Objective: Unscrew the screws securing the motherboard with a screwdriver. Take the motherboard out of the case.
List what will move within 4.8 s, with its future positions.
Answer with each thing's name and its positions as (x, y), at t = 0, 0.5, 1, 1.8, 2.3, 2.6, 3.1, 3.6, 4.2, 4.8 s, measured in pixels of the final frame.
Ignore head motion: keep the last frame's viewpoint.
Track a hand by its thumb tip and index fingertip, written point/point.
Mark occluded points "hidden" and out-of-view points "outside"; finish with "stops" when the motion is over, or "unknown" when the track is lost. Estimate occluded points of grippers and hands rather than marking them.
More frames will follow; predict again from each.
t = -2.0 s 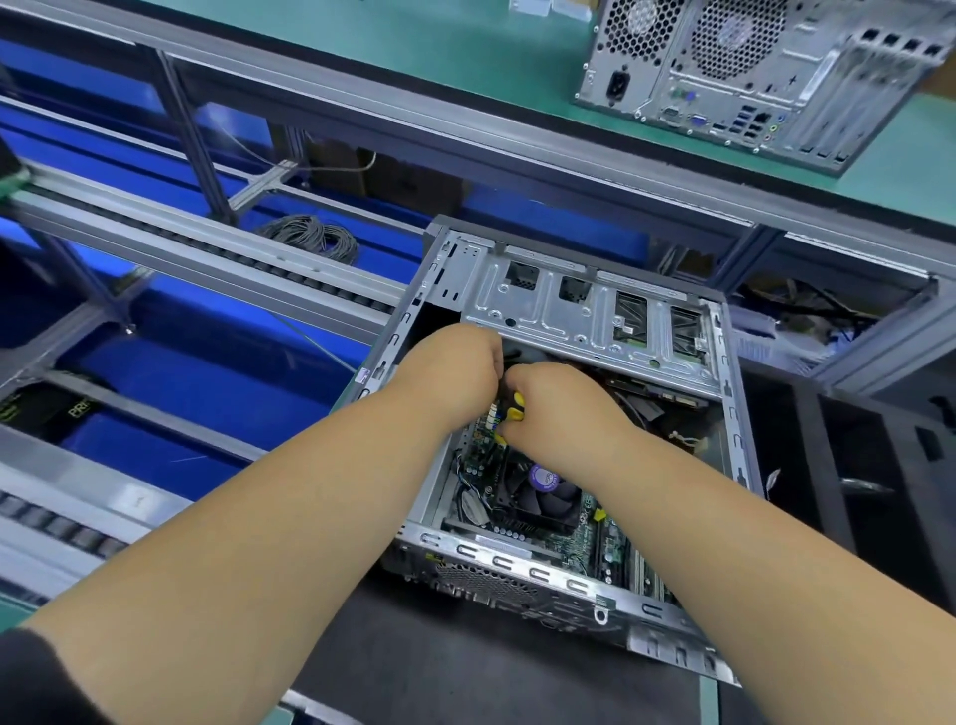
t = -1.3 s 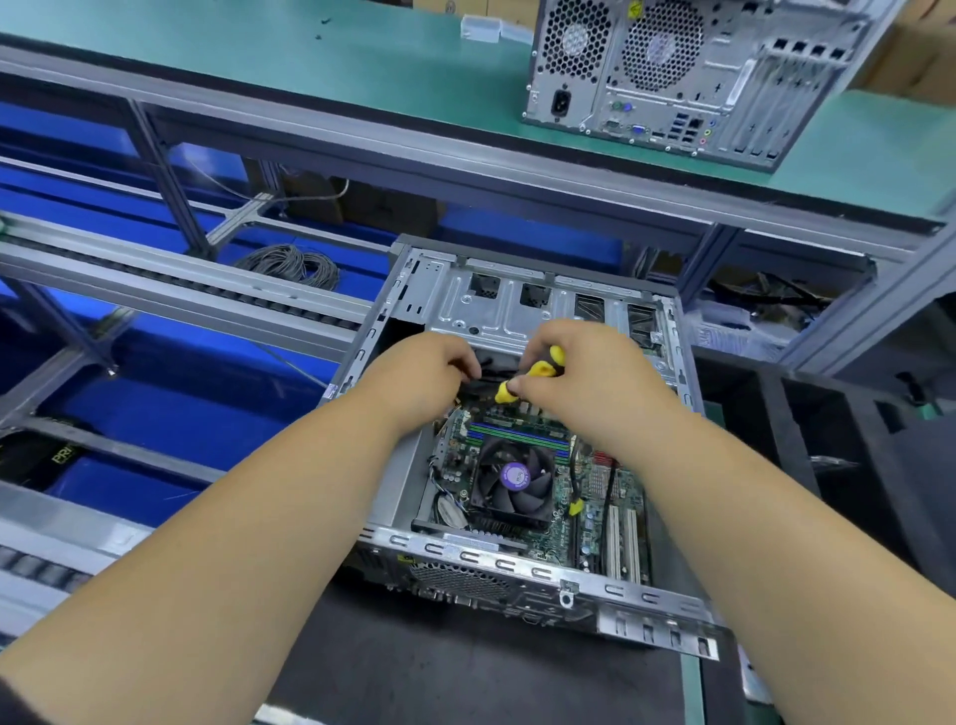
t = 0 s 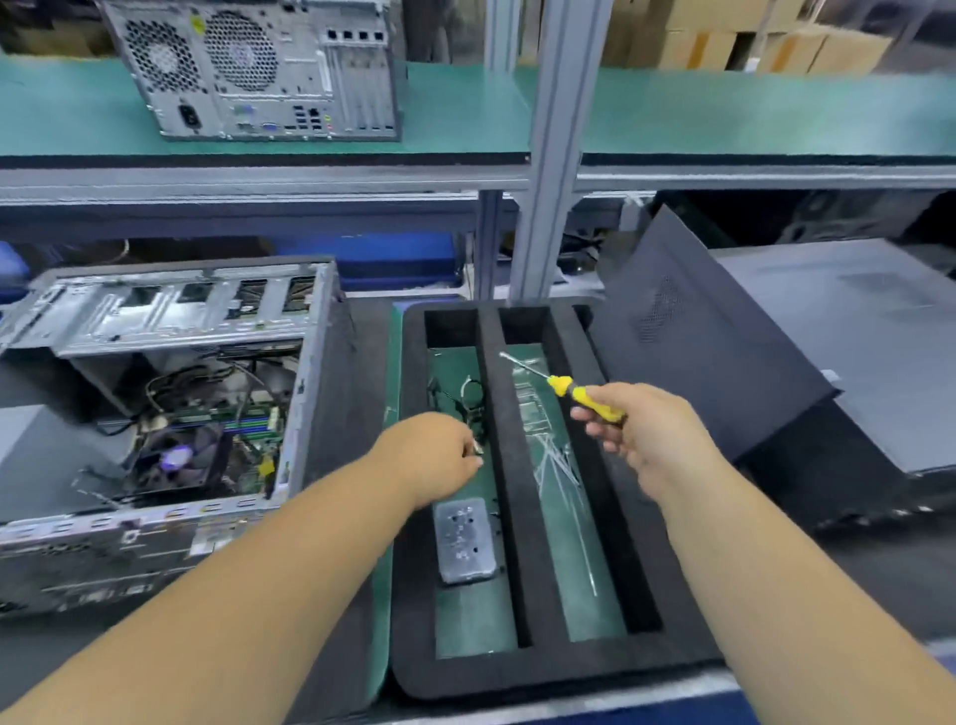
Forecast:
yellow and black screwdriver: (569, 390) (532, 486) (525, 496) hidden hidden hidden hidden hidden hidden hidden
green motherboard with cooling fan: (202, 456) (202, 456) (202, 456) (202, 456) (200, 457) (190, 456) (207, 441) (205, 443) (199, 431) (205, 435)
left hand: (479, 452)/(458, 465) (457, 456)/(460, 462) (439, 433)/(446, 437) (73, 405)/(97, 389) (62, 415)/(83, 423) (60, 414)/(85, 422) (59, 415)/(80, 424) (132, 468)/(160, 469) (143, 492)/(142, 494) (112, 499)/(126, 496)
right hand: (583, 395)/(581, 402) (537, 506)/(540, 486) (525, 506)/(540, 495) (166, 416)/(171, 412) (188, 505)/(192, 427) (183, 499)/(185, 427) (193, 468)/(190, 387) (193, 450)/(193, 371) (208, 463)/(182, 505) (226, 481)/(228, 475)

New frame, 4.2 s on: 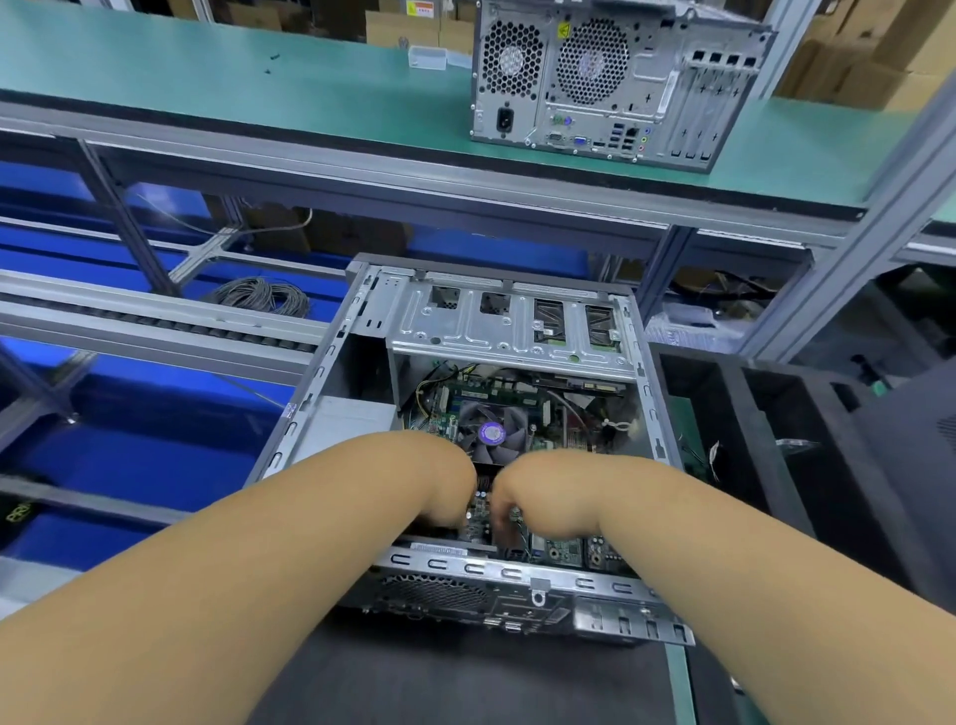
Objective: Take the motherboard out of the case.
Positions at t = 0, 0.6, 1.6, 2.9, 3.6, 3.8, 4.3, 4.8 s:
green motherboard with cooling fan: (520, 463) (517, 466) (511, 438) (509, 442) (507, 441) (510, 449) (506, 429) (494, 449)
left hand: (461, 515)/(445, 511) (439, 517)/(437, 512) (427, 467)/(458, 435) (410, 467)/(445, 467) (403, 482)/(438, 477) (394, 489)/(435, 484) (390, 382)/(425, 378) (388, 357)/(420, 358)
right hand: (536, 504)/(500, 541) (529, 520)/(518, 509) (528, 467)/(541, 468) (584, 505)/(571, 486) (636, 505)/(598, 469) (633, 523)/(605, 494) (633, 518)/(589, 470) (489, 432)/(518, 345)

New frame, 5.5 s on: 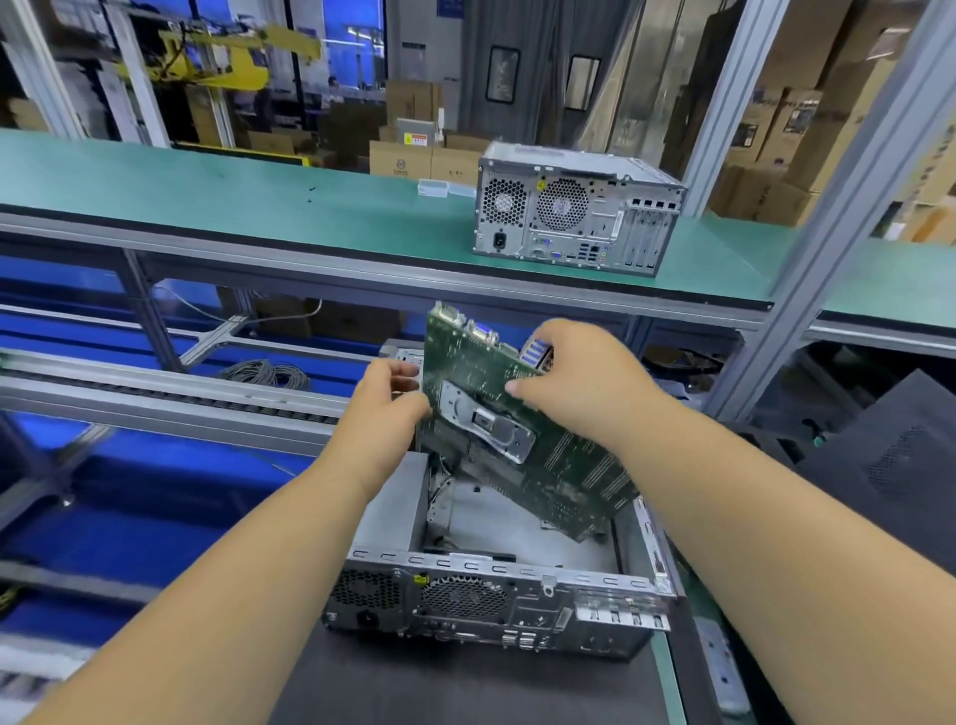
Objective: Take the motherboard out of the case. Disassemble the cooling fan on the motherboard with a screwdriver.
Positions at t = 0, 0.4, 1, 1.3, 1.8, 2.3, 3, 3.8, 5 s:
green motherboard with cooling fan: (515, 433) (563, 386) (729, 528) (841, 586) (809, 648) (779, 672) (734, 629) stops
open computer case: (493, 516) (493, 516) (493, 516) (493, 516) (493, 516) (493, 516) (493, 516) (495, 483) (516, 354)
left hand: (424, 398)/(424, 373) (414, 333)/(500, 409) (666, 541)/(700, 523) (811, 607)/(852, 597) (753, 616)/(700, 599) (707, 652)/(663, 638) (578, 473)/(604, 462) (375, 450)/(371, 448) (394, 389)/(395, 349)
right hand: (507, 378)/(533, 360) (604, 363)/(633, 330) outside/(910, 616) outside outside outside (666, 486)/(666, 487) (609, 475)/(617, 475) (633, 402)/(634, 370)

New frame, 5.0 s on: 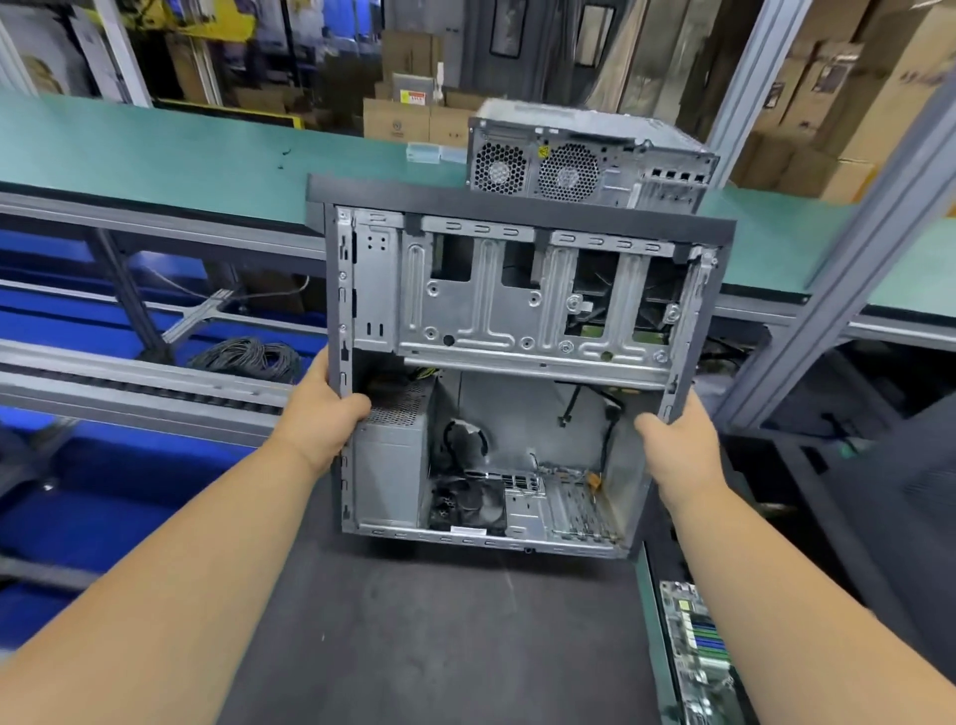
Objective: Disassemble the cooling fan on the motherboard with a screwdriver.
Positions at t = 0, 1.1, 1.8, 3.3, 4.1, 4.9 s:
green motherboard with cooling fan: (705, 658) (705, 658) (705, 658) outside (656, 703) (490, 665)
open computer case: (505, 371) (502, 400) (495, 364) (498, 372) stops
left hand: (361, 402)/(363, 355) (383, 458)/(368, 477) (381, 420)/(375, 436) (649, 688)/(639, 678) (519, 676)/(538, 685) (366, 646)/(375, 661)
right hand: (646, 420)/(648, 382) (620, 534)/(623, 523) (612, 490)/(608, 475) outside/(791, 648) outside/(642, 600) (452, 700)/(480, 565)

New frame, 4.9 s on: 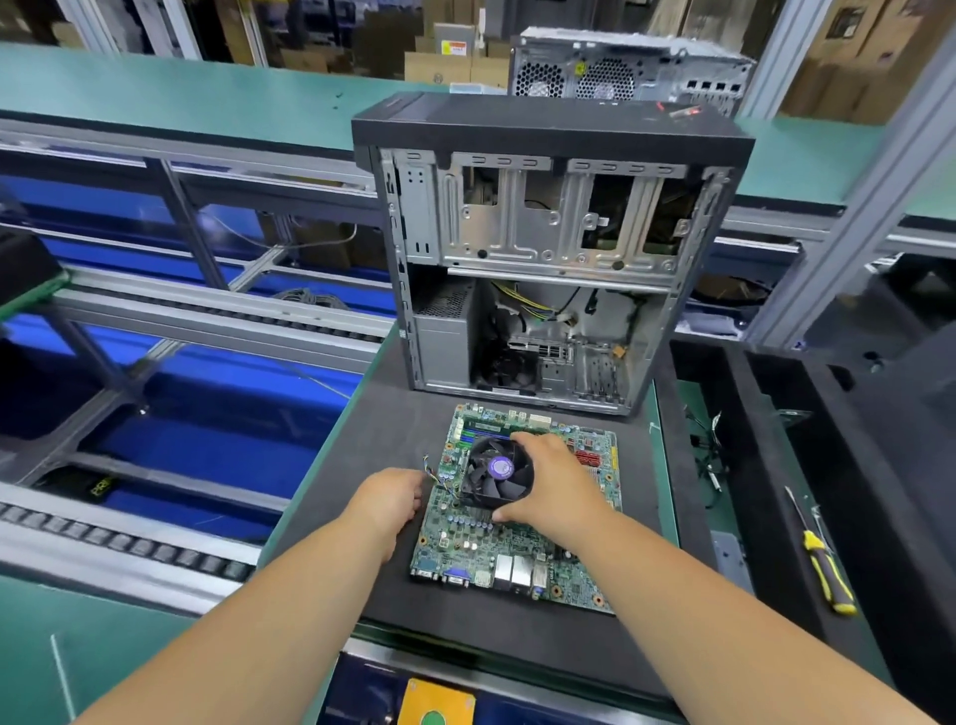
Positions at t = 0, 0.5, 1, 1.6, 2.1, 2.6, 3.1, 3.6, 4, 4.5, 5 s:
yellow and black screwdriver: (817, 550) (817, 550) (819, 545) (706, 458) (580, 422) (564, 415) (572, 419) (563, 419) stops
left hand: (420, 478)/(428, 487) (520, 467)/(538, 452) (606, 486)/(618, 457) (537, 480)/(544, 452) (560, 473)/(551, 448) (548, 465)/(535, 460) (548, 468)/(539, 461) (546, 465)/(533, 461) (545, 464)/(534, 462) (544, 468)/(535, 462) (557, 492)/(536, 461)
right hand: (489, 515)/(513, 426) (728, 499)/(741, 474) (830, 568)/(844, 553) (720, 444)/(736, 450) (582, 398)/(595, 401) (563, 393)/(578, 394) (573, 394)/(585, 394) (564, 401)/(566, 391) (557, 383)/(569, 389) (544, 385)/(567, 389) (548, 385)/(574, 387)

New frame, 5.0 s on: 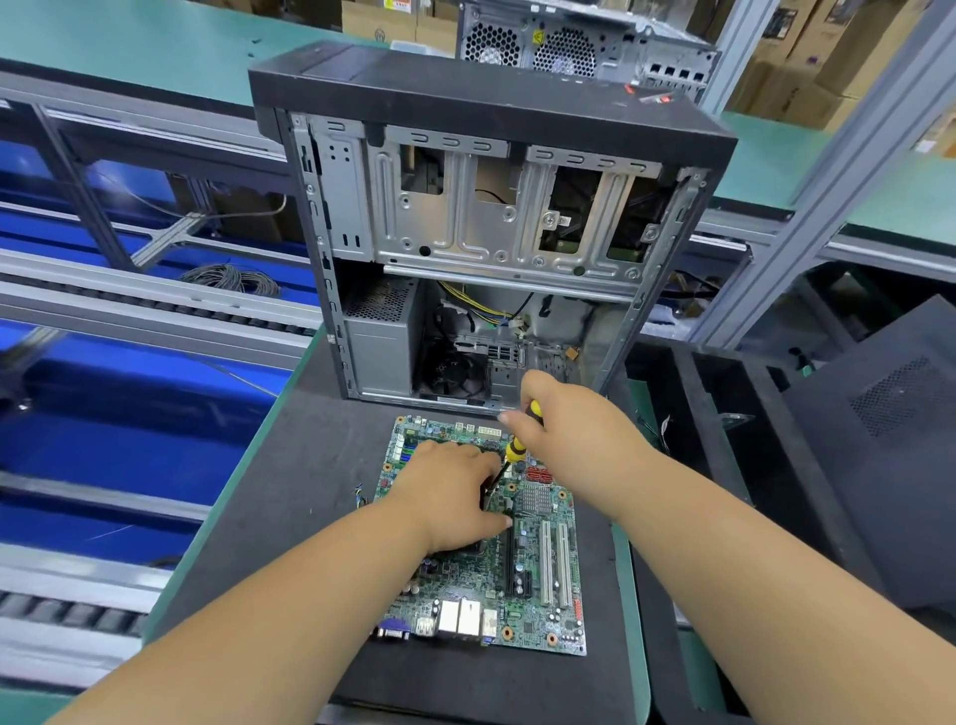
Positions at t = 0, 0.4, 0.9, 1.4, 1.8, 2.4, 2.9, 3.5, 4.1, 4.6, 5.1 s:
left hand: (509, 522)/(485, 484) (508, 512)/(487, 483) (515, 530)/(483, 479) (508, 482)/(495, 479) (514, 510)/(495, 487) (498, 507)/(482, 485) (495, 509)/(476, 492) (506, 506)/(482, 485) (495, 502)/(481, 486) stops
right hand: (501, 410)/(529, 412) (515, 424)/(522, 428) (506, 426)/(531, 422) (496, 411)/(527, 401) (500, 409)/(511, 403) (498, 426)/(513, 422) (496, 404)/(520, 401) (501, 410)/(509, 407) (505, 436)/(507, 432) (500, 440)/(515, 424) (498, 435)/(520, 411)

